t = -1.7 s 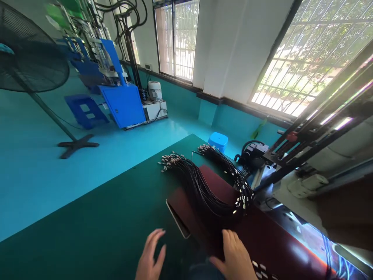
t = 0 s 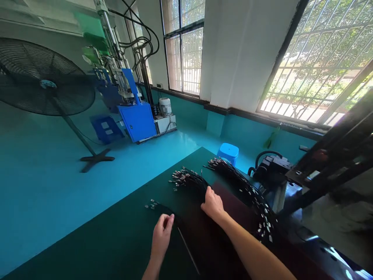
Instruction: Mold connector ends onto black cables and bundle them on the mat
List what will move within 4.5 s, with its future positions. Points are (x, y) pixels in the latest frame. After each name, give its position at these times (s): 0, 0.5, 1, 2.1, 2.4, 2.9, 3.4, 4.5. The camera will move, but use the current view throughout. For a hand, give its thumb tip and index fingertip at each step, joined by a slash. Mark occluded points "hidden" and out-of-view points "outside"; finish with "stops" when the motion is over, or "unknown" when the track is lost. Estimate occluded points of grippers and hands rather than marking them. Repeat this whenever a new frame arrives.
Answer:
bundle of black cables with connector ends: (201, 191) (194, 200) (195, 219) (183, 243) (181, 233) (182, 229) (186, 243) (168, 219)
left hand: (176, 214)/(172, 223) (196, 190)/(195, 190) (213, 248)/(219, 227) (202, 244)/(196, 239) (197, 239)/(191, 228) (195, 231)/(186, 211) (199, 236)/(194, 232) (174, 208)/(171, 214)
right hand: (207, 204)/(208, 188) (204, 222)/(199, 203) (222, 240)/(215, 230) (202, 205)/(208, 207) (189, 215)/(197, 220) (180, 222)/(174, 224) (180, 199)/(179, 210) (192, 187)/(190, 188)

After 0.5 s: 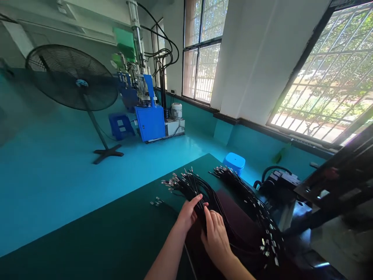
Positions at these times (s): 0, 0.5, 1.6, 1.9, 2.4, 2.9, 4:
bundle of black cables with connector ends: (198, 204) (200, 220) (188, 241) (187, 231) (188, 227) (192, 240) (172, 217)
left hand: (202, 194)/(200, 194) (218, 249)/(224, 230) (206, 243)/(200, 239) (203, 237)/(197, 227) (201, 229)/(193, 210) (206, 233)/(201, 230) (180, 207)/(177, 213)
right hand: (207, 227)/(204, 206) (226, 243)/(219, 233) (210, 205)/(215, 208) (196, 214)/(204, 220) (189, 218)/(182, 220) (191, 195)/(189, 206) (197, 191)/(195, 192)

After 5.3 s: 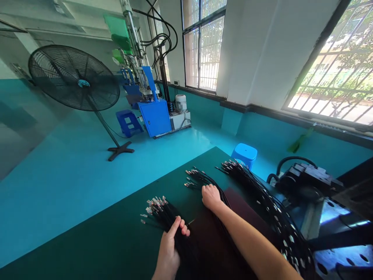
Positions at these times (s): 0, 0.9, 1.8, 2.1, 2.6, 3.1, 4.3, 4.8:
bundle of black cables with connector ends: (177, 227) (181, 229) (187, 238) (184, 243) (172, 250) (170, 229) outside outside
left hand: (183, 216)/(180, 223) (189, 217)/(188, 215) (198, 232)/(197, 225) (197, 235)/(195, 235) (181, 235)/(179, 226) (178, 217)/(176, 226) outside/(206, 265) outside
right hand: (204, 193)/(203, 190) (207, 211)/(208, 213) (206, 248)/(217, 264) (215, 241)/(221, 259) (185, 247)/(190, 242) (217, 191)/(215, 182) (203, 249)/(192, 246) (220, 259)/(206, 261)

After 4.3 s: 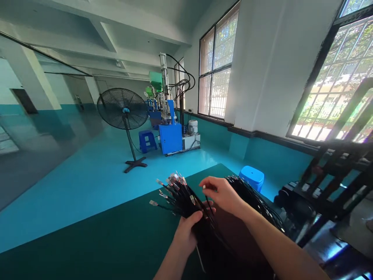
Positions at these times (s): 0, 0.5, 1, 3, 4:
bundle of black cables with connector ends: (194, 213) (196, 219) (205, 224) (193, 216) (193, 221)
left hand: (203, 212)/(204, 205) (203, 222)/(202, 210) (218, 232)/(220, 222) (203, 204)/(199, 197) (198, 211)/(196, 216)
right hand: (204, 190)/(199, 188) (210, 186)/(204, 187) (205, 174)/(201, 172) (178, 195)/(178, 195) (164, 188)/(166, 188)

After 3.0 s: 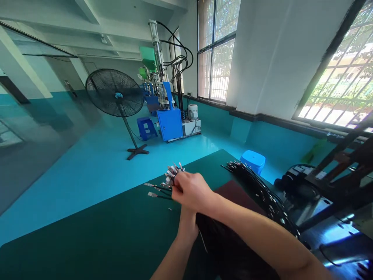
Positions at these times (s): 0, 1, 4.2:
left hand: (205, 196)/(201, 188) (200, 202)/(199, 206) unknown
right hand: (177, 187)/(177, 187) (161, 180)/(164, 179) unknown

